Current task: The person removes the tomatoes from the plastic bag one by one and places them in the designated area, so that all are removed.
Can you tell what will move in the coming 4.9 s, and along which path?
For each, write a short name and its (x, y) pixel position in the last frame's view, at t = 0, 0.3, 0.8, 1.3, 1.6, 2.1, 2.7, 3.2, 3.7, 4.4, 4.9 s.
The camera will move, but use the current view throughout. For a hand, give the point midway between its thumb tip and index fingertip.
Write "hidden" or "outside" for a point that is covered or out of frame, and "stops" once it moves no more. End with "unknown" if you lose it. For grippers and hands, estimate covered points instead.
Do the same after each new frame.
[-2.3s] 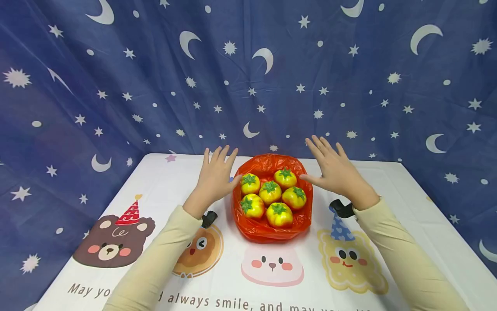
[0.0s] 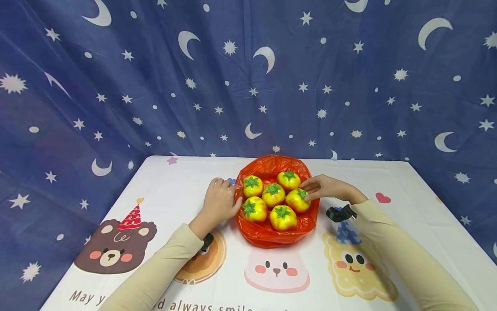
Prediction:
yellow-red tomato: (297, 200) (298, 200) (297, 201) (298, 201) (298, 201) (298, 203) (298, 201) (297, 201) (300, 198) (312, 182) (328, 169)
right hand: (301, 193) (300, 194) (300, 195) (299, 196) (300, 196) (300, 196) (300, 197) (300, 197) (303, 192) (316, 177) (334, 164)

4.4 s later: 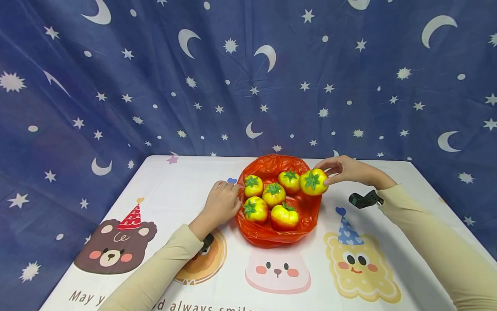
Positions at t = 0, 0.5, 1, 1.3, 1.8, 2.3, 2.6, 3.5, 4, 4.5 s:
yellow-red tomato: (314, 182) (330, 168) (338, 165) (339, 165) (337, 172) stops
right hand: (317, 177) (336, 163) (345, 161) (346, 164) (343, 170) (340, 172) (340, 172) (345, 171) (354, 162) (349, 154)

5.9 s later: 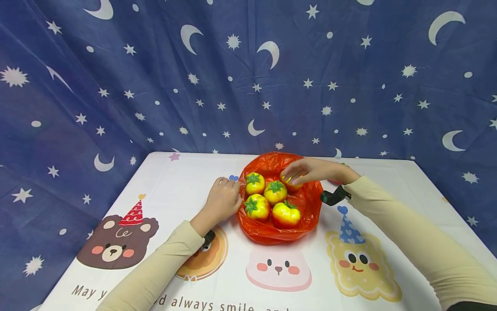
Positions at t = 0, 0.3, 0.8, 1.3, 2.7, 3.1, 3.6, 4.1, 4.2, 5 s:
right hand: (286, 181) (284, 189) (282, 197) (286, 203) (287, 209) stops

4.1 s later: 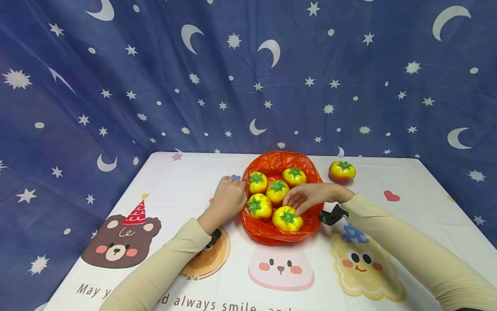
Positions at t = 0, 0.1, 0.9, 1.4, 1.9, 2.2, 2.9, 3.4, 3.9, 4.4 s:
left hand: (242, 189) (243, 189) (241, 186) (242, 183) (240, 180) stops

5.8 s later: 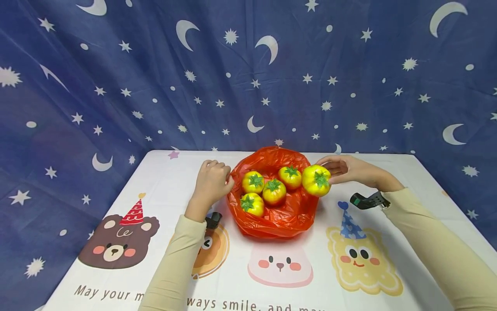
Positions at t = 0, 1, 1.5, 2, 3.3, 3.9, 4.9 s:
yellow-red tomato: (317, 181) (351, 172) (361, 166) (368, 160) (369, 165) stops
right hand: (320, 175) (355, 167) (369, 164) (375, 158) (374, 165) (375, 168) (378, 167)

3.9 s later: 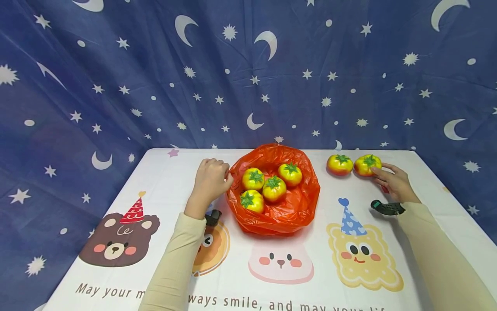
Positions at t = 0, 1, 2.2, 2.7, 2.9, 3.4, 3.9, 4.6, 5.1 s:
right hand: (375, 165) (378, 164) (383, 162) (385, 169) (387, 170) (377, 164) (356, 158) (331, 156) (318, 155)

